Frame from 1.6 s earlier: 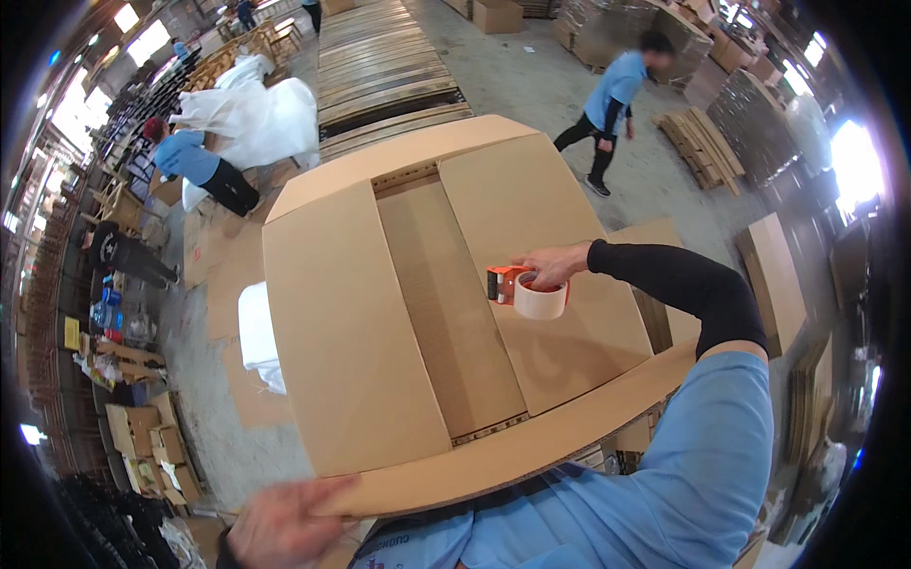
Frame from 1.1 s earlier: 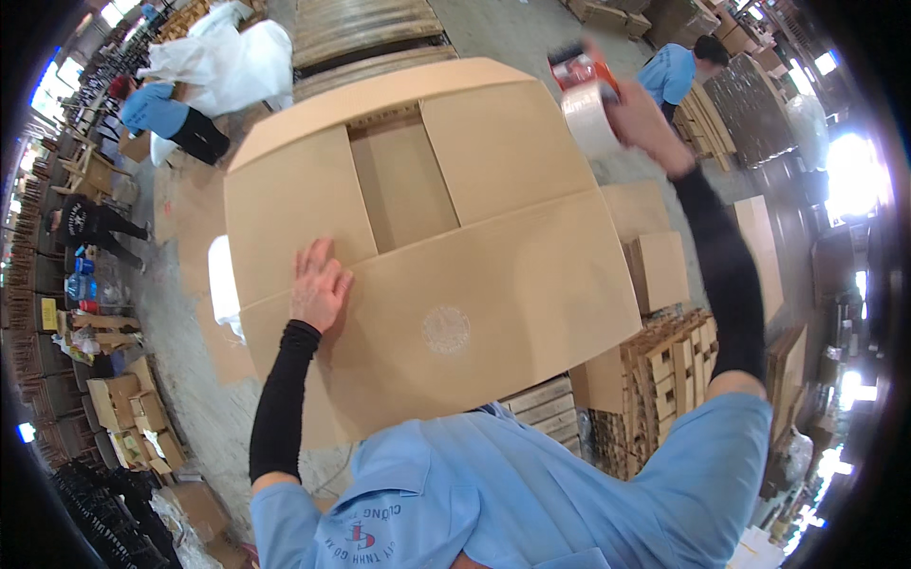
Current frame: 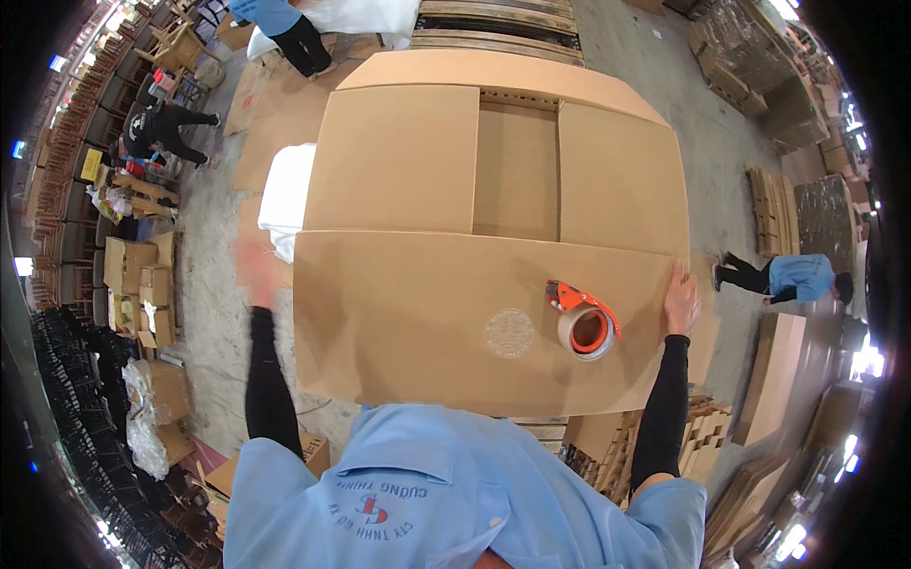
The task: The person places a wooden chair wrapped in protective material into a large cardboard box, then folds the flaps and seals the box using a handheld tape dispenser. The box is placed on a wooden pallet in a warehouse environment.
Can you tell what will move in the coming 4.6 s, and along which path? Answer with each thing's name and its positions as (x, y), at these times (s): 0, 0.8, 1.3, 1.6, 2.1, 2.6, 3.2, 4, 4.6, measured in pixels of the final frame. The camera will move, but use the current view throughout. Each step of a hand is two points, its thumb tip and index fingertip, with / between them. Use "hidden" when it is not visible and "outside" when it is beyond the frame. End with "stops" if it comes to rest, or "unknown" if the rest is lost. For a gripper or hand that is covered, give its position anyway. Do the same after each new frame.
large cardboard box: (487, 242) (505, 234) (521, 204) (568, 233) (536, 260) (528, 264) (510, 267) (570, 266) (557, 278)
left hand: (325, 245)/(295, 232) (314, 155)/(292, 155) (285, 68)/(311, 74) (278, 121)/(281, 130) (296, 168)/(274, 162) (271, 200)/(250, 203) (293, 223)/(270, 218) (507, 120)/(482, 84) (581, 114)/(556, 104)
right hand: (678, 264)/(686, 281) (671, 209)/(680, 227) (693, 214)/(680, 226) (751, 254)/(734, 225) (658, 207)/(685, 209) (674, 205)/(685, 210) (658, 206)/(693, 212) (651, 221)/(664, 232) (737, 258)/(729, 247)

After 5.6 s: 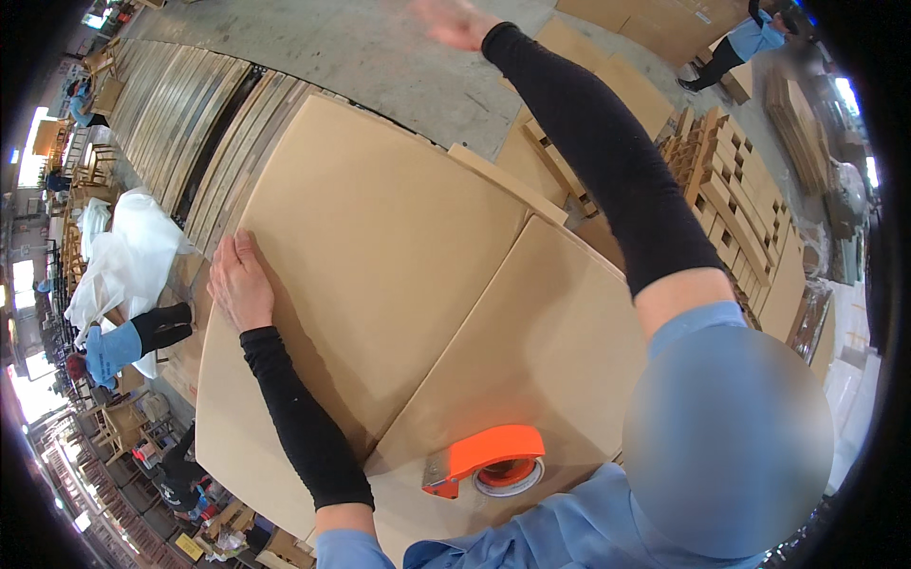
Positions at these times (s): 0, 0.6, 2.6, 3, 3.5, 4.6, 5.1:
large cardboard box: (420, 327) (435, 335) (370, 420) (353, 438) (363, 430) (391, 408) (389, 413)
left hand: (240, 234)/(227, 236) (226, 240)/(215, 240) (258, 312)/(254, 309) (267, 378)/(263, 383) (271, 450)/(252, 450) outside (292, 535)/(283, 522)
right hand: (345, 43)/(337, 47) (548, 83)/(524, 76) (290, 268)/(268, 227) (276, 292)/(250, 244) (289, 288)/(266, 235) (264, 287)/(240, 228) (276, 301)/(252, 245)

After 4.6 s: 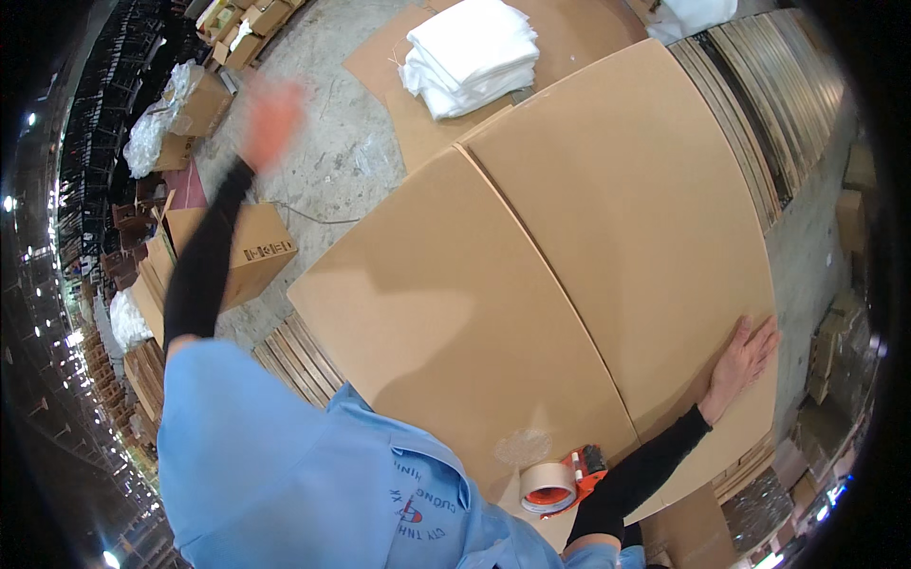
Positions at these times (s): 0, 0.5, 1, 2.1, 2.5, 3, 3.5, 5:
large cardboard box: (548, 277) (584, 314) (621, 352) (626, 368) (635, 406) (618, 415) (626, 402) (594, 339)
left hand: (231, 72)/(268, 69) (465, 94)/(457, 61) outside (721, 177)/(699, 144) (742, 267)/(733, 242) (734, 254)/(729, 227) (734, 245)/(731, 215) (744, 287)/(743, 284)
right hand: (747, 319)/(776, 319) (731, 307)/(763, 309) (725, 300)/(759, 303) (732, 308)/(760, 320) (667, 453)/(683, 431) (651, 568)/(649, 550) (723, 465)/(717, 431) (529, 491)/(543, 481)

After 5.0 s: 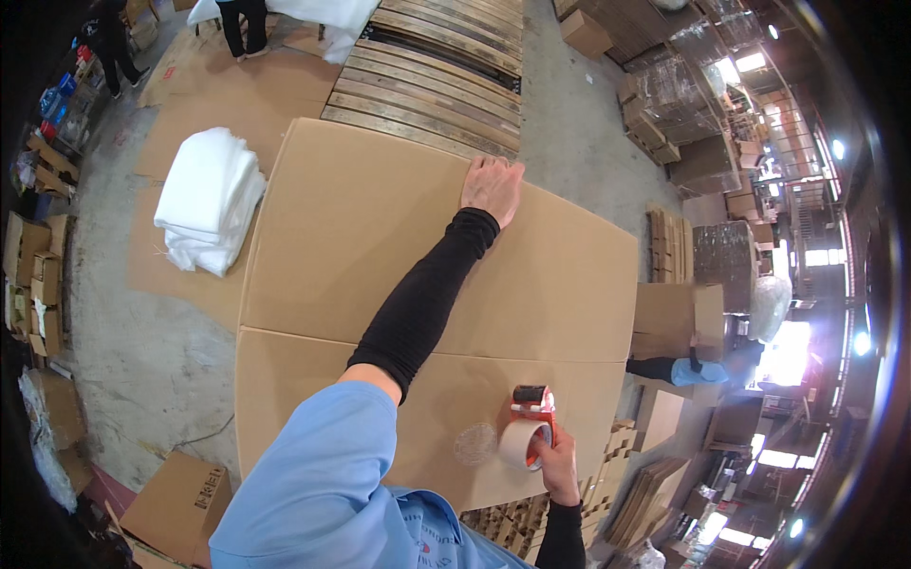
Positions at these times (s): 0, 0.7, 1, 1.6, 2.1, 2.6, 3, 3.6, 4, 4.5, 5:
orange tape dispenser: (528, 430) (553, 202) (528, 203) (577, 236) (567, 230) (564, 229) (558, 223) (553, 219) (549, 300) (533, 377) (513, 358)
left hand: (513, 179)/(511, 178) (490, 165)/(500, 136) (490, 165)/(502, 144) (521, 153)/(519, 157) (548, 205)/(539, 174) (547, 200)/(545, 186) (538, 183)/(534, 180) (535, 175)/(532, 174) (539, 188)/(535, 186) (523, 163)/(507, 167) (525, 165)/(490, 168)
right hand: (529, 442)/(530, 427) (569, 197)/(566, 170) (536, 198)/(530, 179) (597, 246)/(586, 211) (587, 236)/(574, 206) (584, 231)/(573, 203) (577, 229)/(568, 198) (580, 225)/(574, 203) (578, 311)/(560, 272) (537, 375)/(512, 362) (574, 208)/(571, 182)

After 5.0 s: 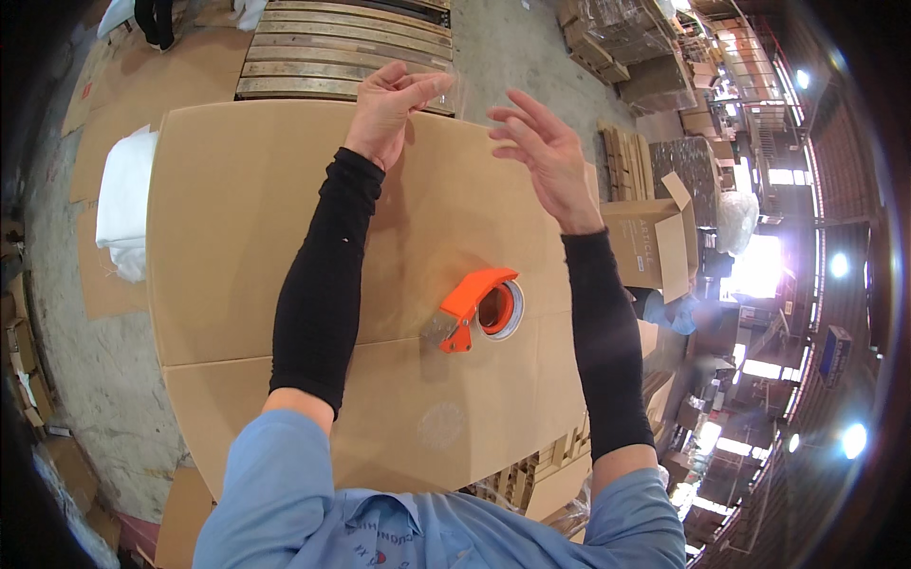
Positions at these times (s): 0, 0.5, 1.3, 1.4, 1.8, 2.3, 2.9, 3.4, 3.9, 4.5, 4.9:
large cardboard box: (382, 299) (382, 299) (382, 299) (382, 299) (382, 299) (355, 308) (378, 321) (400, 312) (387, 318) stops
orange tape dispenser: (483, 306) (483, 306) (483, 306) (483, 306) (483, 306) (483, 306) (483, 306) (483, 306) (500, 320) (484, 142) (461, 190)
left hand: (444, 81)/(400, 91) (429, 72)/(399, 81) (388, 58)/(386, 68) (377, 59)/(380, 67) (359, 37)/(365, 50) (83, 59)/(97, 49) (276, 52)/(256, 35) (391, 126)/(364, 120) (402, 133)/(386, 123) (389, 128)/(391, 124) (427, 125)/(442, 115)
right hand: (513, 123)/(506, 94) (491, 63)/(487, 56) (396, 111)/(401, 110) (382, 114)/(383, 117) (326, 151)/(341, 116) (296, 161)/(327, 98) (297, 162)/(331, 109) (433, 246)/(410, 196) (507, 299)/(504, 284) (498, 140)/(486, 93) (467, 175)/(451, 158)

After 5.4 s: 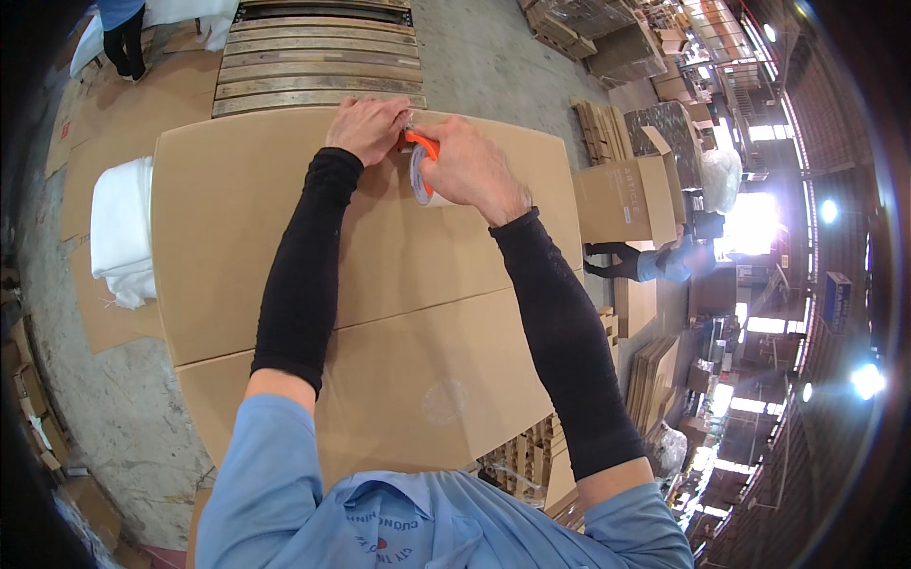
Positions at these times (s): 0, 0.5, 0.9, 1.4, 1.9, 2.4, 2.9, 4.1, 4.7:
orange tape dispenser: (427, 165) (424, 170) (431, 200) (448, 280) (440, 303) (449, 342) (474, 433) (550, 473) (574, 409)
left hand: (406, 116)/(400, 112) (416, 101)/(393, 104) (429, 112)/(393, 119) (431, 133)/(396, 101) (421, 223)/(403, 188) (410, 236)/(390, 204) (431, 354)/(413, 310) (441, 427)/(436, 394) (414, 219)/(371, 191)
right hand: (430, 161)/(418, 142) (423, 160)/(410, 137) (436, 195)/(423, 174) (454, 287)/(439, 259) (441, 311)/(429, 294) (440, 356)/(437, 342) (455, 455)/(457, 442) (551, 475)/(556, 453) (577, 420)/(577, 386)

